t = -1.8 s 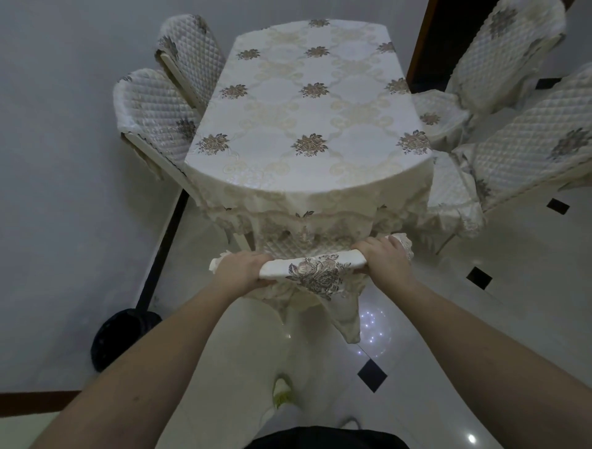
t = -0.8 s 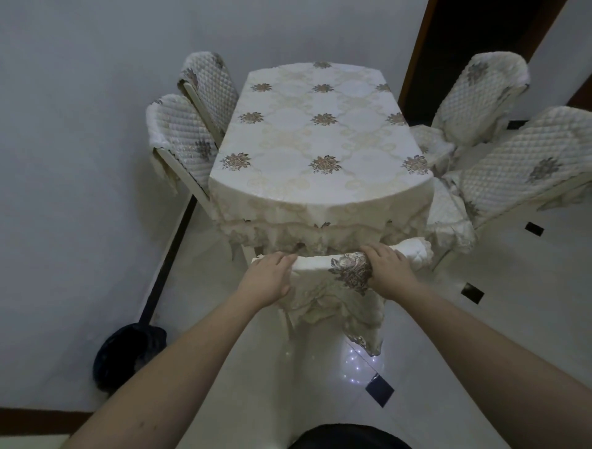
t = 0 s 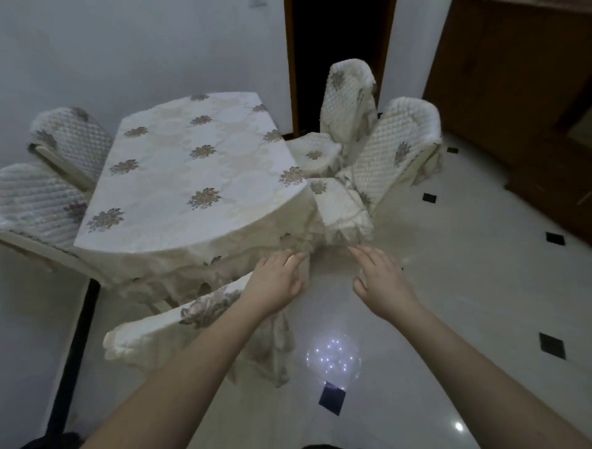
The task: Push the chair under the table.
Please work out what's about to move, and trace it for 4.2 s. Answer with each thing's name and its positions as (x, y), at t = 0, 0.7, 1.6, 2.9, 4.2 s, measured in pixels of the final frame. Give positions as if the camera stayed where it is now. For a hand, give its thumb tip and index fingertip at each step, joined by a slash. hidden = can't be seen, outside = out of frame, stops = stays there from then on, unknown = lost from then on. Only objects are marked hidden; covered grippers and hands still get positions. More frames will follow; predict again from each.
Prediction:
left hand: (300, 280)/(301, 256) (404, 212)/(396, 197) (456, 126)/(444, 120) (406, 103)/(390, 106) (426, 130)/(420, 136)
right hand: (357, 277)/(353, 247) (443, 220)/(438, 196) (481, 137)/(476, 121) (416, 100)/(401, 96) (406, 114)/(402, 114)

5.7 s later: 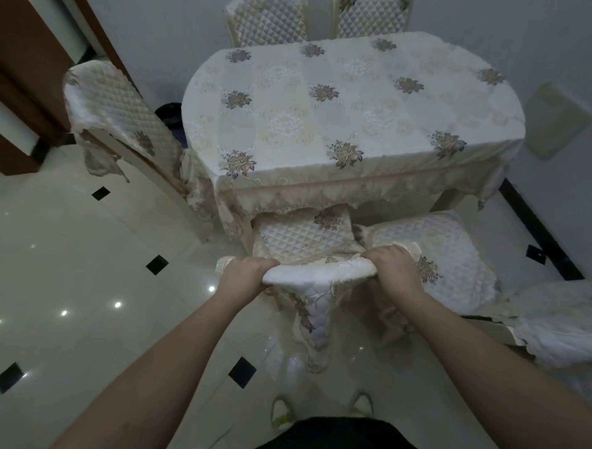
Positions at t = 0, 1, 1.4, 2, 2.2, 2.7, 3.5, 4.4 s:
chair with white quilted cover: (314, 276) (311, 257) (308, 258) (319, 266) (328, 263) (306, 269) stops
chair with white quilted cover: (509, 319) (509, 319) (509, 319) (509, 319) (509, 319) (509, 319) (544, 318) (504, 304)
left hand: (272, 282)/(272, 276) (279, 247)/(276, 238) (271, 249)/(269, 243) (325, 273)/(315, 236) (352, 278)/(343, 241) (449, 338)/(444, 290) outside outside
right hand: (369, 275)/(362, 264) (368, 246)/(364, 243) (363, 235)/(358, 236) (397, 248)/(390, 220) (424, 253)/(424, 220) (535, 331)/(544, 289) outside outside

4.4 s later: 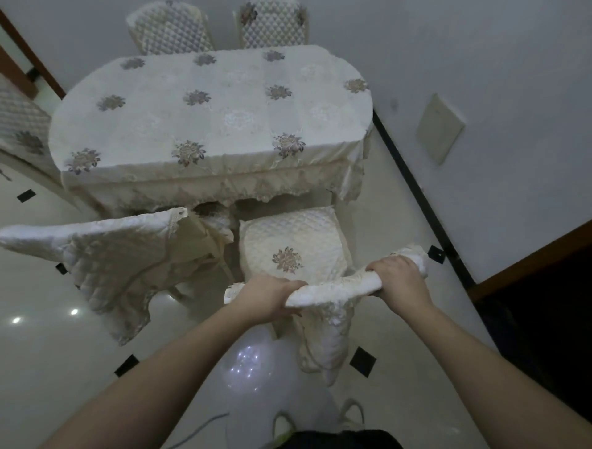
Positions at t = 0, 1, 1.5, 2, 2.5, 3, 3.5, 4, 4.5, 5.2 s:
chair with white quilted cover: (324, 292) (296, 244) (287, 227) (287, 224) (288, 218) (287, 213) (287, 204) (286, 206) (285, 212) (337, 193)
left hand: (303, 309)/(306, 281) (272, 235)/(270, 221) (255, 209)/(256, 197) (258, 208)/(255, 202) (258, 203)/(259, 194) (259, 200)/(259, 194) (258, 194)/(258, 189) (262, 203)/(260, 196) (256, 218)/(260, 206) (401, 154)/(392, 146)
right hand: (371, 301)/(370, 283) (339, 214)/(330, 209) (323, 195)/(314, 188) (323, 197)/(312, 189) (322, 193)/(313, 186) (322, 189)/(311, 184) (322, 186)/(312, 180) (328, 190)/(321, 187) (328, 198)/(319, 195) (432, 164)/(434, 148)

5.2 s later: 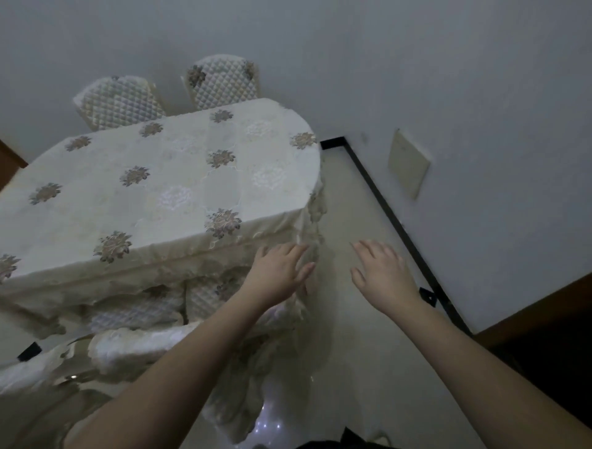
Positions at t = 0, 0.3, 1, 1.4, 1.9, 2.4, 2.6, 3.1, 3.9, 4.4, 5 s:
left hand: (312, 263)/(306, 246) (370, 236)/(364, 211) (374, 156)/(368, 141) (381, 118)/(373, 109) (374, 76)/(361, 72) (333, 55)/(322, 54) (325, 52)/(315, 50) (306, 37)/(295, 38) (255, 37)/(245, 37) (237, 45)/(226, 47) (223, 53)/(212, 61)
right hand: (354, 268)/(356, 245) (433, 243)/(434, 221) (417, 161)/(421, 142) (418, 116)/(419, 106) (403, 74)/(402, 70) (361, 56)/(358, 51) (349, 53)/(346, 50) (318, 39)/(313, 34) (270, 35)/(264, 32) (239, 34)/(230, 38) (206, 52)/(195, 51)

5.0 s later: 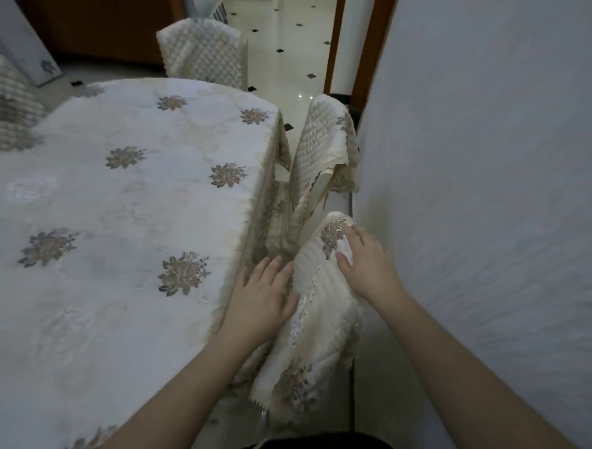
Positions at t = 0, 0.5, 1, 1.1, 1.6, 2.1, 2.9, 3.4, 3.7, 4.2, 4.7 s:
chair with white quilted cover: (310, 310) (311, 303) (313, 301) (312, 304) (315, 292) (328, 256) (329, 259) (339, 262) (338, 271) (308, 353) (308, 353)
left hand: (297, 291)/(290, 260) (301, 306)/(288, 282) (330, 360)/(313, 326) (335, 383)/(315, 332) (327, 361)/(321, 313) (357, 318)/(343, 271) (353, 330)/(339, 280) (361, 330)/(344, 278) (335, 313)/(322, 280) (239, 323)/(225, 286) (162, 340)/(141, 304)
right hand: (338, 249)/(346, 223) (335, 238)/(335, 222) (329, 235)/(340, 221) (330, 245)/(347, 228) (337, 245)/(342, 237) (344, 217)/(344, 209) (343, 223)/(347, 216) (344, 222)/(355, 212) (345, 232)/(363, 208) (312, 260)/(316, 227) (237, 275)/(233, 240)

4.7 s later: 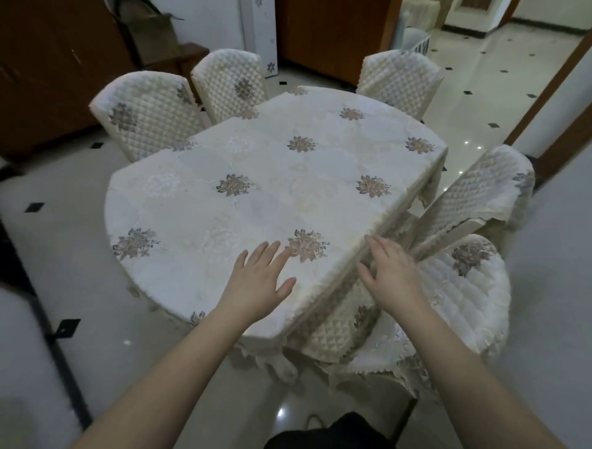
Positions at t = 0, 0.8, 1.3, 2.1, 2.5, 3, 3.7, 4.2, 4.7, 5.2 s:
chair with white quilted cover: (439, 310) (434, 304) (415, 312) (430, 303) (430, 303) (430, 303) hidden hidden hidden hidden
left hand: (293, 275)/(289, 244) (372, 316)/(373, 288) (361, 305)/(374, 282) (362, 277)/(368, 254) (259, 243)/(257, 218) (40, 303)/(37, 274) outside outside outside outside
right hand: (360, 262)/(369, 234) (453, 326)/(482, 335) (445, 336)/(462, 343) (448, 292)/(488, 274) (353, 242)/(360, 221) (143, 256)/(154, 228) outside outside outside outside/(9, 62)

